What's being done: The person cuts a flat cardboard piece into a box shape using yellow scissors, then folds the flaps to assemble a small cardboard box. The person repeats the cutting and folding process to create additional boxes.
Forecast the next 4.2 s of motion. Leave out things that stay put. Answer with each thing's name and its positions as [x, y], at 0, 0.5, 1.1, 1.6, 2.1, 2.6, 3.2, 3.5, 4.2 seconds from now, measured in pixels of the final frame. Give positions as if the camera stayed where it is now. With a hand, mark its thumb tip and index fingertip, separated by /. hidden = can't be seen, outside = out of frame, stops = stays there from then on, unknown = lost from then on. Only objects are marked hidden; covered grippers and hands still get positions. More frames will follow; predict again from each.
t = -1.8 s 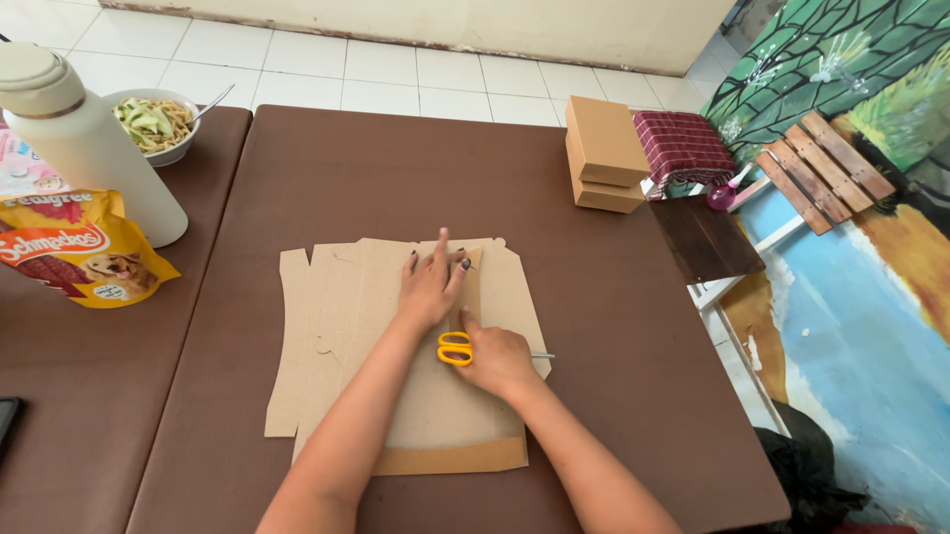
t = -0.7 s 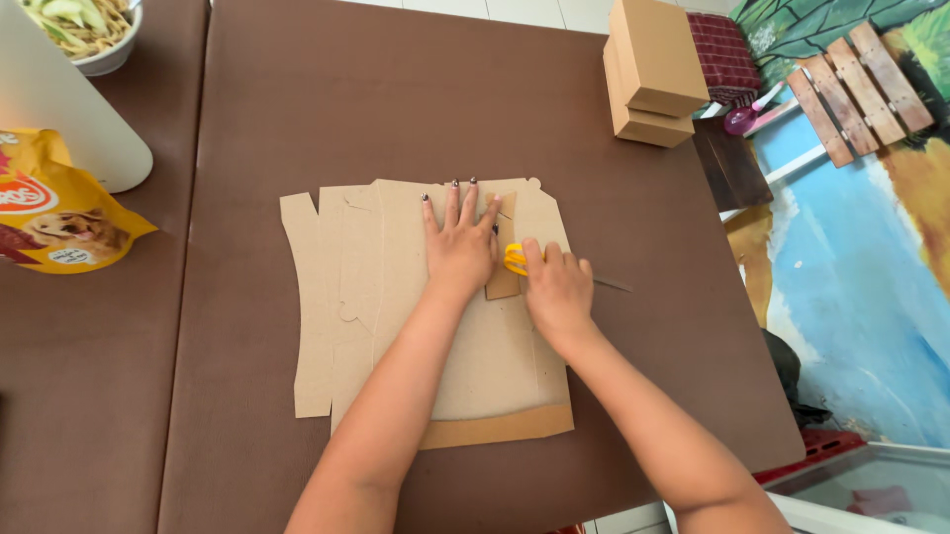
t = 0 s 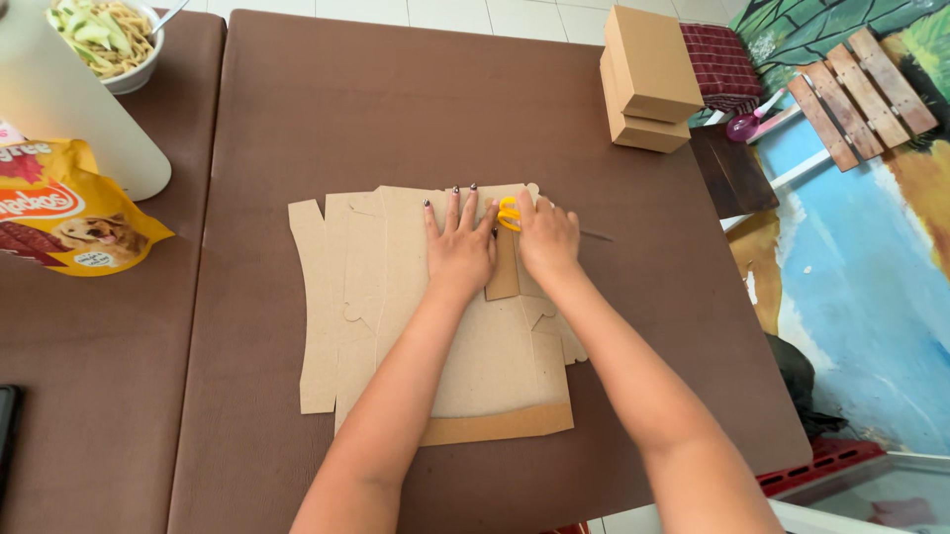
yellow-handled scissors: [527, 218] [525, 230] [530, 280] [533, 287] [590, 291] [563, 273] [569, 284] [550, 287] [539, 247]
flat die-cut cardboard box blank: [457, 314] [459, 314] [454, 314] [450, 309] [457, 321] [456, 282] [452, 275] [453, 275] [458, 265]
left hand: [492, 235]/[492, 198] [490, 236]/[493, 197] [488, 236]/[490, 198] [488, 234]/[490, 194] [508, 295]/[518, 231] [502, 280]/[508, 233] [500, 273]/[491, 225] stops
right hand: [529, 225]/[524, 194] [532, 235]/[523, 204] [536, 280]/[524, 251] [537, 296]/[527, 272] [560, 291]/[579, 274] [542, 273]/[561, 269] [537, 302]/[563, 260] [549, 296]/[550, 265] [545, 259]/[533, 230]

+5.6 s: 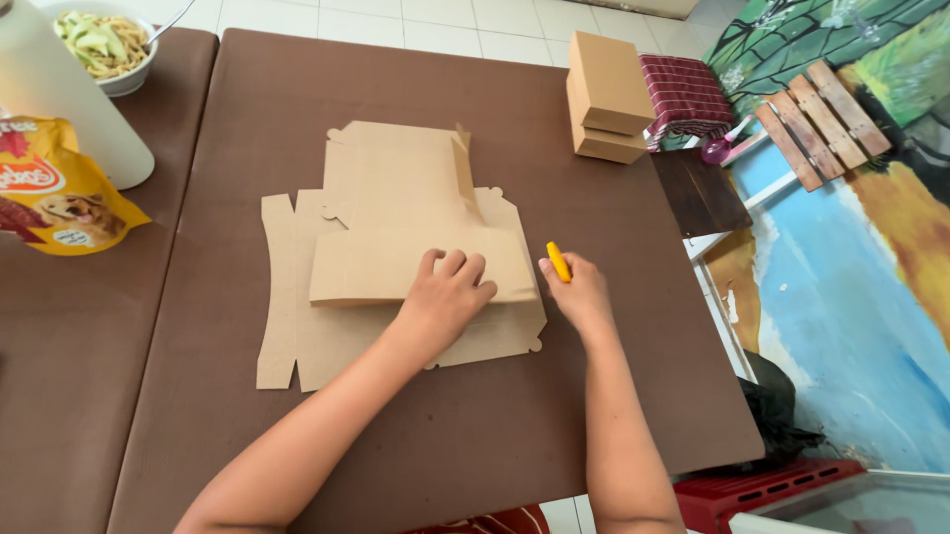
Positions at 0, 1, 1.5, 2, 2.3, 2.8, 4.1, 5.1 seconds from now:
yellow-handled scissors: [561, 267] [497, 314] [540, 277] [509, 244] [515, 288] [514, 278] [506, 246] [553, 317]
left hand: [467, 304]/[476, 299] [464, 255]/[464, 206] [476, 254]/[473, 216] [471, 253]/[467, 213] [472, 251]/[469, 212] [469, 251]/[466, 212] [466, 252]/[465, 213] [477, 304]/[485, 269]
right hand: [540, 262]/[551, 269] [477, 327]/[486, 288] [531, 284]/[540, 258] [510, 249]/[504, 224] [517, 295]/[509, 268] [515, 282]/[505, 256] [508, 254]/[500, 229] [535, 315]/[558, 291]

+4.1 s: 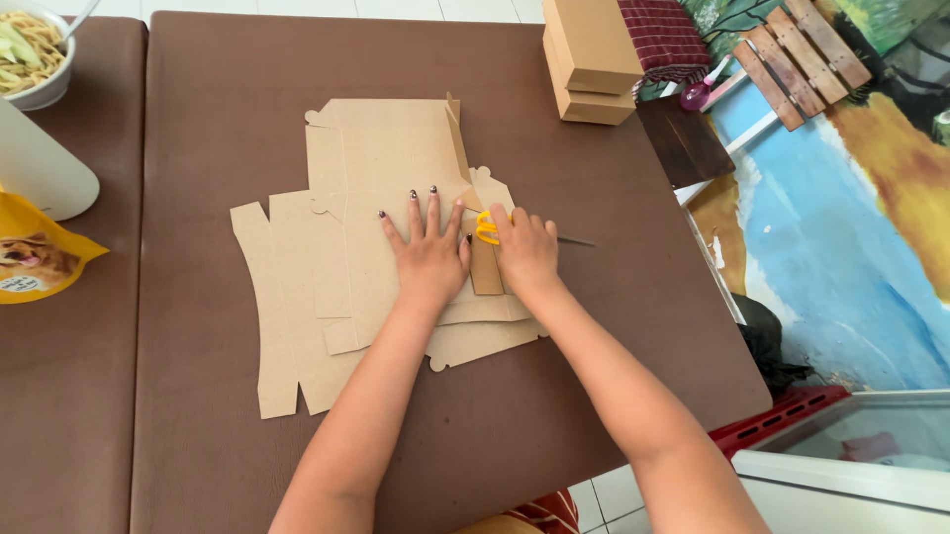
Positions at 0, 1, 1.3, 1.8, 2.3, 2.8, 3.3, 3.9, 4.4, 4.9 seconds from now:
yellow-handled scissors: [505, 230] [562, 302] [544, 337] [523, 336] [515, 260] [514, 257] [519, 264] [556, 291] [484, 280] [449, 256]
flat die-cut cardboard box blank: [401, 223] [400, 228] [395, 217] [401, 223] [391, 218] [394, 216] [400, 216] [405, 232] [417, 292] [425, 321]
left hand: [463, 241]/[457, 199] [482, 297]/[485, 258] [486, 313]/[482, 249] [489, 302]/[480, 247] [486, 312]/[477, 244] [486, 309]/[477, 242] [482, 307]/[478, 245] [497, 273]/[473, 247] [312, 348]/[333, 343] [349, 287]/[315, 242]
right hand: [507, 238]/[496, 213] [545, 302]/[564, 273] [532, 325]/[539, 303] [497, 337]/[504, 295] [516, 266]/[507, 244] [516, 267]/[506, 242] [519, 274]/[511, 245] [542, 295]/[551, 270] [465, 288]/[471, 254] [437, 263]/[447, 232]

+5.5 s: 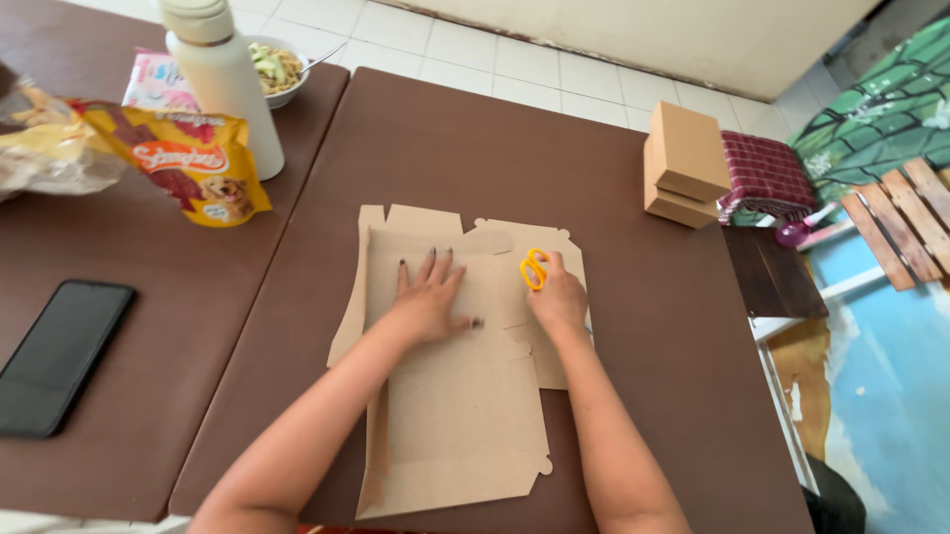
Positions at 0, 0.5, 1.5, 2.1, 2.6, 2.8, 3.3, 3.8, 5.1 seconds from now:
yellow-handled scissors: [540, 276] [532, 292] [518, 269] [516, 258] [512, 247] [515, 269] [562, 306] [548, 309] [539, 266]
flat die-cut cardboard box blank: [451, 371] [448, 360] [442, 368] [441, 371] [443, 369] [446, 371] [452, 365] [468, 357] [469, 354]
left hand: [474, 328]/[464, 259] [501, 329]/[485, 265] [502, 319]/[485, 263] [502, 318]/[486, 263] [503, 318]/[484, 263] [498, 319]/[482, 265] [490, 259]/[483, 251] [508, 277]/[516, 245] [501, 271]/[505, 238]
right hand: [537, 282]/[546, 261] [532, 298]/[525, 272] [519, 282]/[518, 256] [517, 266]/[514, 243] [511, 250]/[508, 231] [515, 264]/[511, 244] [537, 308]/[561, 306] [533, 308]/[550, 297] [542, 272]/[538, 248]

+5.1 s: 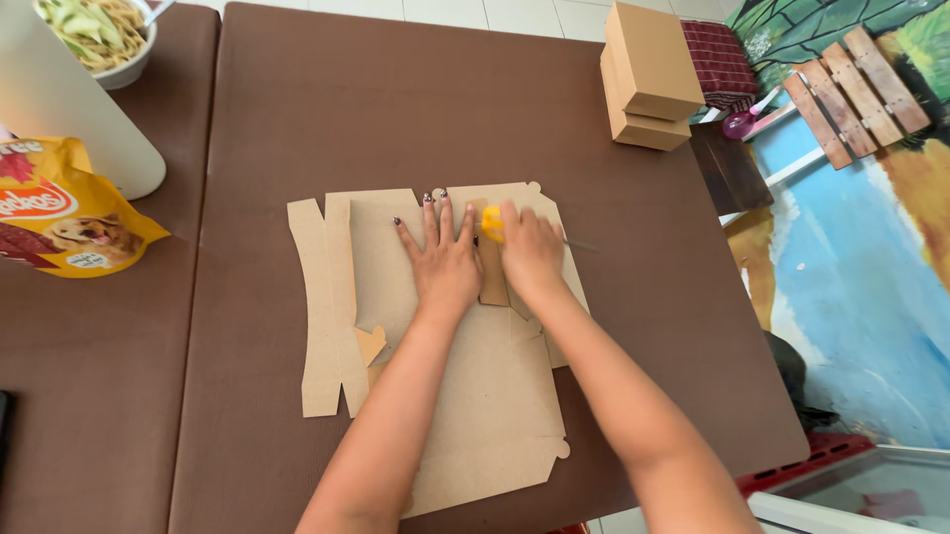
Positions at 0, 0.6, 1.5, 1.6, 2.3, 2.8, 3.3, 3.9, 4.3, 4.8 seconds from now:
yellow-handled scissors: [511, 228] [508, 243] [511, 270] [507, 232] [533, 302] [561, 284] [535, 327] [538, 289] [528, 270] [530, 282]
flat die-cut cardboard box blank: [451, 344] [449, 343] [447, 343] [448, 336] [450, 349] [463, 315] [454, 311] [453, 302] stops
left hand: [470, 244]/[466, 204] [468, 243]/[463, 201] [468, 245]/[464, 203] [468, 244]/[464, 203] [496, 281]/[493, 224] [509, 279]/[520, 243] [498, 257]/[491, 225] [490, 278]/[495, 233] stops
right hand: [514, 234]/[506, 208] [516, 249]/[506, 220] [518, 273]/[507, 251] [511, 241]/[504, 215] [526, 309]/[527, 273] [534, 293]/[557, 282] [522, 334]/[509, 293] [541, 299]/[532, 270] [534, 279]/[522, 249] [536, 282]/[522, 254]

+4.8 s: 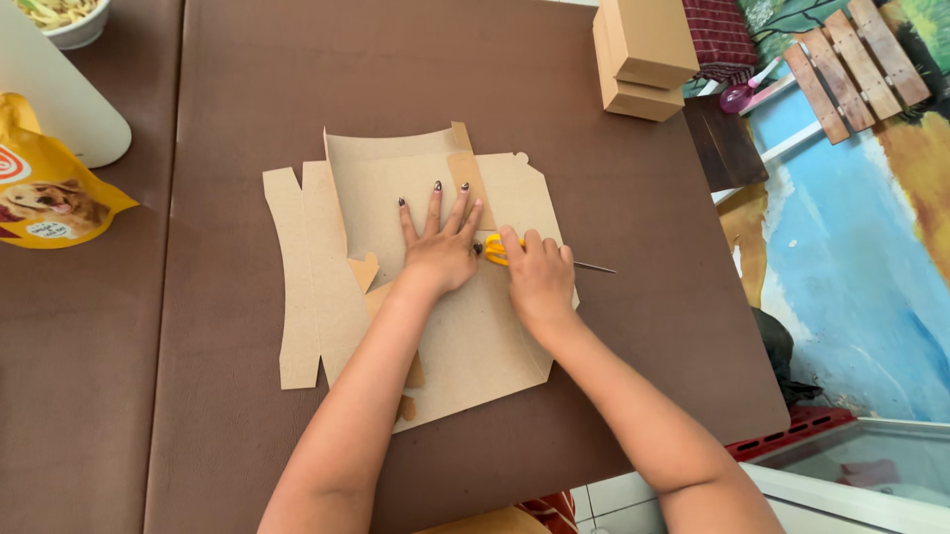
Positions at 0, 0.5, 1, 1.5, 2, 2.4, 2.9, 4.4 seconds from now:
yellow-handled scissors: [514, 254] [517, 258] [573, 260] [573, 249] [518, 313] [572, 263] [526, 243] [528, 256]
flat die-cut cardboard box blank: [432, 274] [433, 274] [440, 274] [467, 224] [457, 214] [452, 215] [445, 211] [444, 203]
left hand: [469, 249]/[476, 203] [472, 247]/[476, 202] [486, 241]/[476, 174] [542, 315]/[513, 236] [474, 238]/[481, 177] [491, 231]/[498, 195] [488, 225]/[490, 187] [488, 225]/[490, 186]
right hand: [520, 254]/[506, 226] [526, 273]/[510, 243] [544, 270]/[570, 256] [550, 257]/[561, 256] [527, 326]/[500, 273] [543, 284]/[564, 242] [529, 245]/[523, 228] [532, 264]/[522, 236]

